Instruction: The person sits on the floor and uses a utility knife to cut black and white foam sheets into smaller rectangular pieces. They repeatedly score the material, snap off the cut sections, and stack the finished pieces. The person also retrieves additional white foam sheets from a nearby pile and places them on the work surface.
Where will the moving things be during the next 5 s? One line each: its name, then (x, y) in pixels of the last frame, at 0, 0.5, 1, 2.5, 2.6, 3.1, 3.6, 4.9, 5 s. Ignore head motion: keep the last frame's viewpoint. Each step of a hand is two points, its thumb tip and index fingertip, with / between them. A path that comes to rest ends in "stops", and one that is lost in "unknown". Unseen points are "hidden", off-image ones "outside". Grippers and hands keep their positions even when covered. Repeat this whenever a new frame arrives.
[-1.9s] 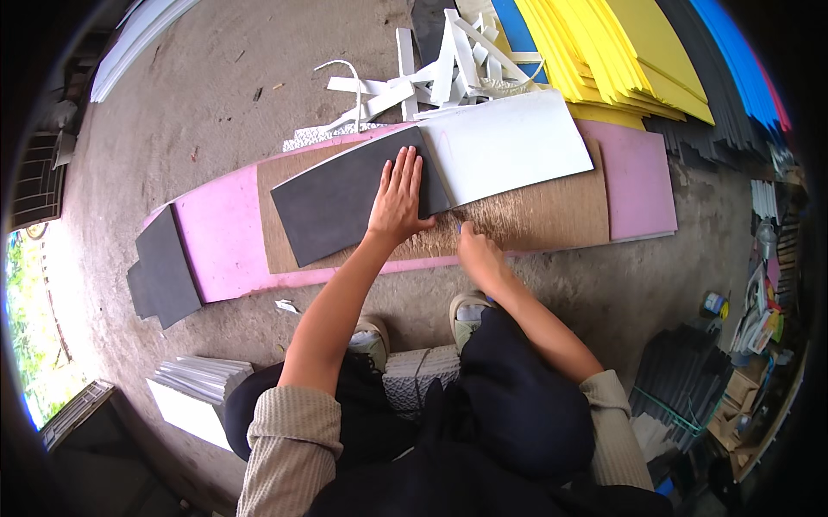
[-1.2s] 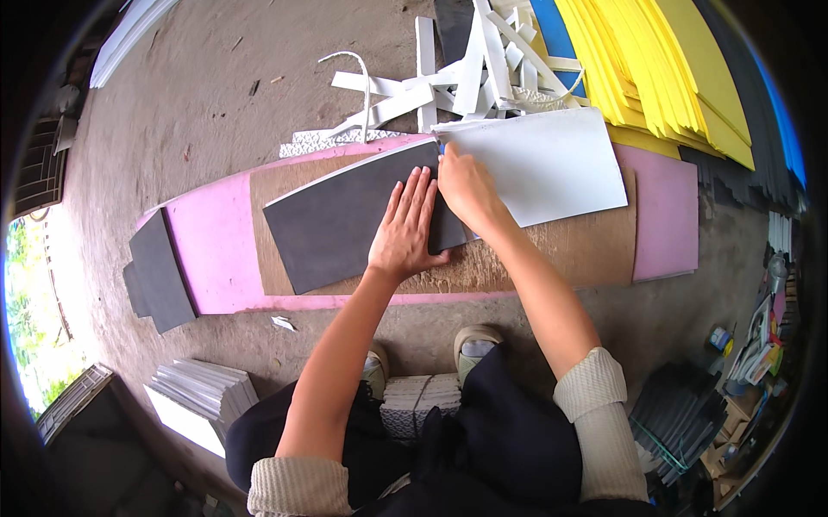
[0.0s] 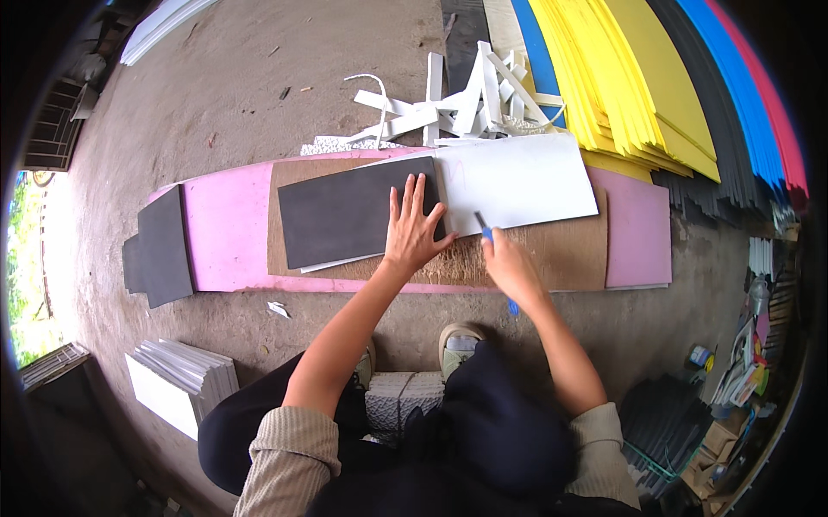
blue utility knife: (489, 238) (446, 151) (533, 145) (497, 273) (494, 272) (509, 250) (453, 200) (403, 177) (405, 181)
black rectangular foam template: (356, 213) (247, 214) (241, 215) (241, 215) (241, 215) (241, 215) (241, 215) (330, 187) (333, 190)
white foam sheet with textured back: (466, 191) (411, 205) (448, 195) (435, 221) (433, 219) (370, 184) (239, 102) (350, 270) (351, 274)
left hand: (454, 234)/(440, 209) (300, 222)/(300, 207) (455, 172)/(457, 154) (480, 209)/(480, 201) (483, 208)/(485, 200) (439, 138)/(430, 134) (211, 184)/(221, 172) (295, 230)/(279, 206) (301, 229)/(287, 206)
right hand: (488, 241)/(494, 245) (459, 164)/(456, 154) (527, 159)/(536, 143) (493, 235)/(498, 226) (491, 236)/(496, 226) (505, 242)/(511, 243) (427, 152)/(437, 158) (386, 189)/(397, 179) (390, 194)/(400, 182)

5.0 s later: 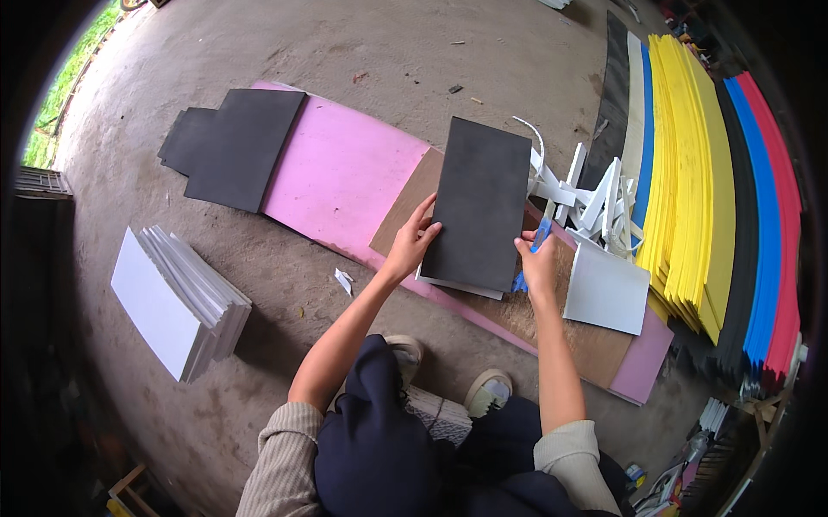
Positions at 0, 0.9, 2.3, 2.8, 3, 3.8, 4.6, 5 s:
blue utility knife: (540, 238) (538, 248) (538, 245) (537, 243) (537, 241) (519, 231) (530, 202) (530, 192)
white foam sheet with textured back: (459, 287) (447, 187) (450, 181) (449, 181) (449, 179) hidden hidden hidden
left hand: (440, 223)/(435, 192) (444, 239)/(442, 208) (432, 280)/(452, 227) (434, 283)/(453, 230) (434, 282)/(453, 230) (452, 255)/(480, 210) (465, 253)/(508, 190) (465, 254)/(509, 190)
right hand: (522, 239)/(534, 235) (516, 251)/(530, 247) (517, 248)/(527, 245) (517, 246)/(527, 243) (516, 246)/(526, 243) (505, 244)/(517, 239) (527, 174)/(523, 181) (522, 171)/(518, 181)

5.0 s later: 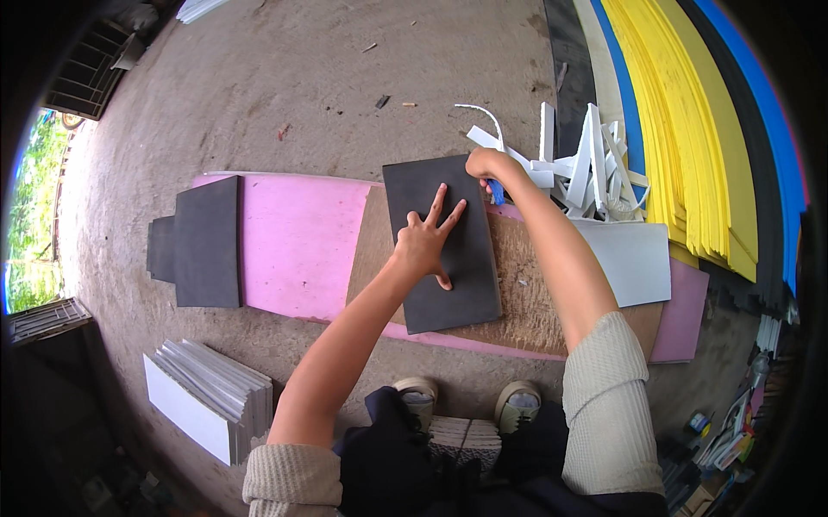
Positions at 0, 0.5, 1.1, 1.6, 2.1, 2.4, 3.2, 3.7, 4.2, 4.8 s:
blue utility knife: (494, 189) (509, 264) (511, 351) (494, 251) (460, 271) (472, 248) (465, 233) (477, 343) (476, 344) (456, 237)
black rectangular foam template: (442, 243) (441, 247) (445, 251) (438, 249) (404, 275) stops
left hand: (440, 289)/(464, 203) (440, 287)/(462, 201) (437, 282)/(444, 206) (438, 285)/(417, 233) (411, 312)/(384, 267) (420, 304)/(400, 231) (433, 305)/(414, 218) unknown
right hand: (477, 170)/(477, 182) (493, 242)/(494, 254) (504, 332)/(506, 336) (483, 252)/(493, 245) (451, 270)/(464, 260) (453, 216)/(465, 214) (442, 208)/(445, 218) (473, 345)/(481, 341) (470, 350)/(480, 339) (433, 194)/(437, 195)

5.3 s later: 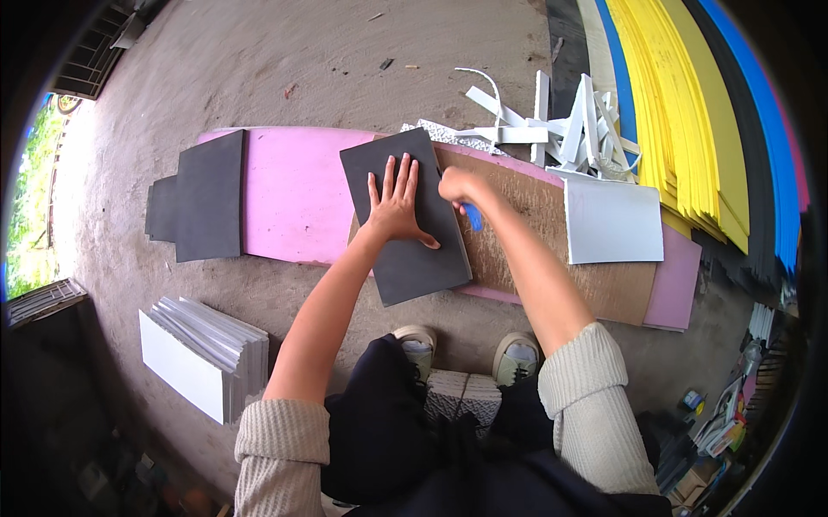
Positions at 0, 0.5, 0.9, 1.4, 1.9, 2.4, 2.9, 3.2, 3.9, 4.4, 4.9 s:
blue utility knife: (471, 213) (499, 301) (452, 177) (480, 295) (479, 217) (477, 207) (690, 216) (722, 276) (621, 289) (594, 269) (594, 254)
black rectangular foam template: (406, 217) (405, 217) (405, 217) (404, 218) (404, 218) (372, 216) (344, 237) stops
white foam sheet with textured back: hidden hidden hidden hidden hidden (427, 204) (588, 216) (592, 260) (494, 267) (504, 246) (497, 249)
right hand: (448, 190)/(451, 202) (479, 272)/(487, 280) (435, 144)/(439, 154) (474, 282)/(479, 284) (472, 223)/(476, 216) (455, 202)/(472, 189) (655, 211)/(682, 189) (697, 267)/(718, 255) (614, 308)/(639, 247) (587, 275)/(609, 246) (606, 245)/(585, 254)

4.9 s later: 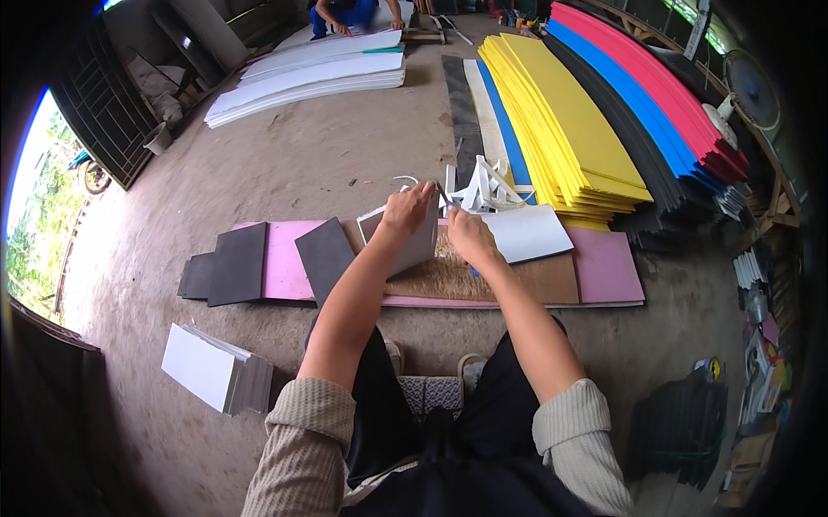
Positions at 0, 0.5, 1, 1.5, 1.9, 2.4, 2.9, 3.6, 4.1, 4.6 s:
blue utility knife: (457, 220) (454, 218) (470, 240) (463, 246) (470, 260) (464, 272) (459, 294) (449, 271) (439, 268) (440, 288)
left hand: (429, 195)/(427, 191) (429, 196)/(427, 191) (433, 205)/(431, 195) (431, 201)/(429, 195) (433, 211)/(433, 202) (436, 210)/(439, 197) (437, 204)/(434, 198) (443, 205)/(437, 195) stops
right hand: (452, 206)/(459, 227) (452, 214)/(459, 233) (451, 206)/(457, 231) (448, 209)/(452, 233) (449, 225)/(449, 242) (448, 230)/(449, 247) (444, 265)/(447, 282) (447, 274)/(453, 275) (438, 271)/(444, 277) (438, 283)/(444, 294)

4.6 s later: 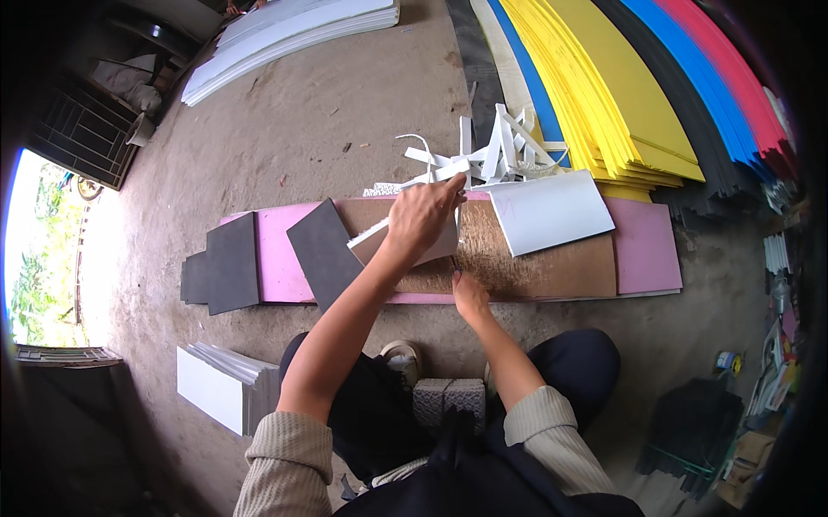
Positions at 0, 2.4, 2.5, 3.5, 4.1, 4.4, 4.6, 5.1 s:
blue utility knife: (458, 275) (478, 230) (470, 226) (451, 231) (439, 221) (459, 218) (504, 193) (445, 206)
white foam sheet with textured back: (408, 239) (372, 219) (365, 212) (348, 217) (375, 234) (367, 230) (374, 217) (328, 184)
thin white foam strip: (458, 220) (418, 146) (414, 137) (407, 145) (434, 177) (455, 240) stops
left hand: (460, 199)/(452, 188) (416, 222)/(406, 190) (407, 217)/(396, 183) (390, 221)/(377, 190) (413, 241)/(407, 212) (393, 225)/(384, 203) (328, 193)/(318, 195) (284, 226)/(291, 222)
right hand: (456, 271)/(463, 280) (468, 239)/(487, 232) (463, 241)/(480, 233) (454, 246)/(469, 236) (442, 236)/(462, 233) (462, 225)/(479, 225) (493, 197)/(509, 197) (456, 215)/(459, 203)

